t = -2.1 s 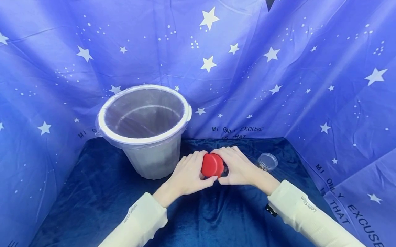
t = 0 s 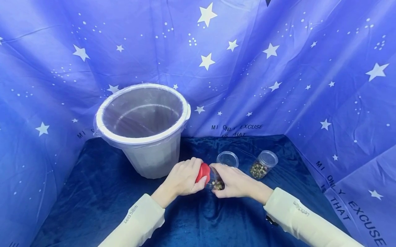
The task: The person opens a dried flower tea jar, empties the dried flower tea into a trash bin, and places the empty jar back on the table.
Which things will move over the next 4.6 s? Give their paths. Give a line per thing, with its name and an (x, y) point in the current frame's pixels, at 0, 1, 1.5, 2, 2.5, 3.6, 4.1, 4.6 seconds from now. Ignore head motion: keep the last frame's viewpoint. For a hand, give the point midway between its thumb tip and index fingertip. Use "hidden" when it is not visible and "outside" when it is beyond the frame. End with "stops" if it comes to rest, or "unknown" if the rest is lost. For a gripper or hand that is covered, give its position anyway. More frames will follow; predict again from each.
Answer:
left hand: (208, 171) (207, 173) (204, 168) (210, 171) (217, 179) (214, 179) (213, 171) (208, 164)
right hand: (216, 181) (215, 186) (215, 181) (217, 181) (220, 186) (218, 190) (218, 185) (216, 178)

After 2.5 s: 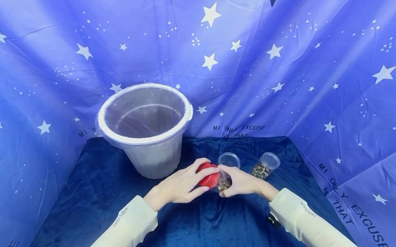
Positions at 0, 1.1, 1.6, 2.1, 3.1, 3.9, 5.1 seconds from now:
left hand: (219, 180) (216, 180) (215, 172) (210, 165) (217, 181) (217, 181) (215, 168)
right hand: (222, 187) (219, 191) (219, 187) (217, 179) (222, 185) (221, 185) (218, 180)

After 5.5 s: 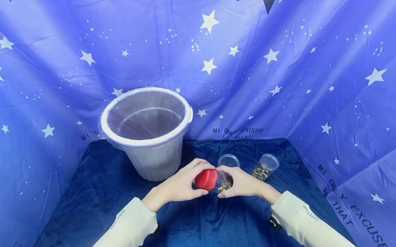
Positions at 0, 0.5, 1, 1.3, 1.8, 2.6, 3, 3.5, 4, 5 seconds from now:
red jar lid: (206, 178) (207, 180) (206, 179) (205, 178) (204, 174) (208, 177) (207, 177) (207, 178) (206, 177) (199, 171)
left hand: (216, 181) (216, 182) (215, 179) (213, 175) (216, 166) (215, 182) (217, 182) (217, 178) (215, 173) (206, 165)

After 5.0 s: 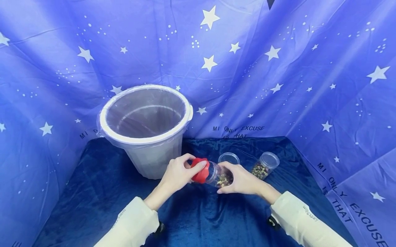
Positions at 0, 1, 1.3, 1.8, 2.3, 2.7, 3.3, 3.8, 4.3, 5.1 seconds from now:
red jar lid: (199, 170) (191, 164) (189, 164) (188, 171) (183, 176) (181, 182) (178, 185) (177, 186) (177, 189) (176, 189)
clear plastic jar of dried flower tea: (219, 175) (222, 171) (223, 169) stops
left hand: (207, 164) (198, 157) (196, 159) (194, 168) (189, 174) (188, 180) (184, 187) (183, 187) (182, 189) (183, 192)
right hand: (221, 180) (226, 175) (227, 174) (229, 172) (230, 171) (231, 171) (230, 172) stops

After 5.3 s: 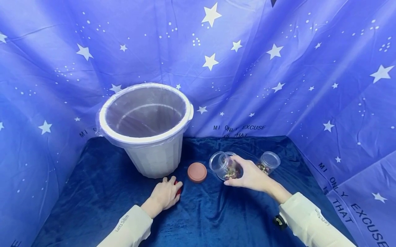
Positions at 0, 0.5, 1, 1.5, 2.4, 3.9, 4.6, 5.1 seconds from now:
clear plastic jar of dried flower tea: (226, 167) (227, 165) (229, 162) (230, 162) (234, 151) (233, 145) (230, 142) (225, 135)
left hand: (184, 192) (183, 191) (187, 186) (195, 180) (205, 166) (161, 117) (123, 105) (109, 103)
right hand: (230, 171) (231, 169) (233, 169) (233, 169) (238, 158) (237, 153) (236, 153) (231, 145)

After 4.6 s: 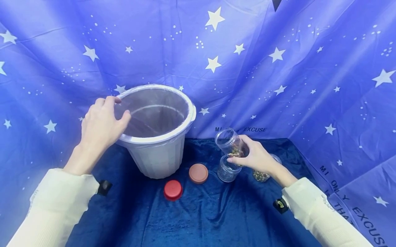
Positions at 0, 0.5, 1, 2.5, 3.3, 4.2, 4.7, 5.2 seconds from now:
clear plastic jar of dried flower tea: (231, 143) (227, 136) (223, 129) (224, 113) (213, 95) (196, 100) (194, 100) (192, 104)
left hand: (127, 106) (113, 104) (111, 108) (109, 112) stops
right hand: (238, 154) (233, 146) (226, 133) (231, 116) (222, 97) (204, 98) stops

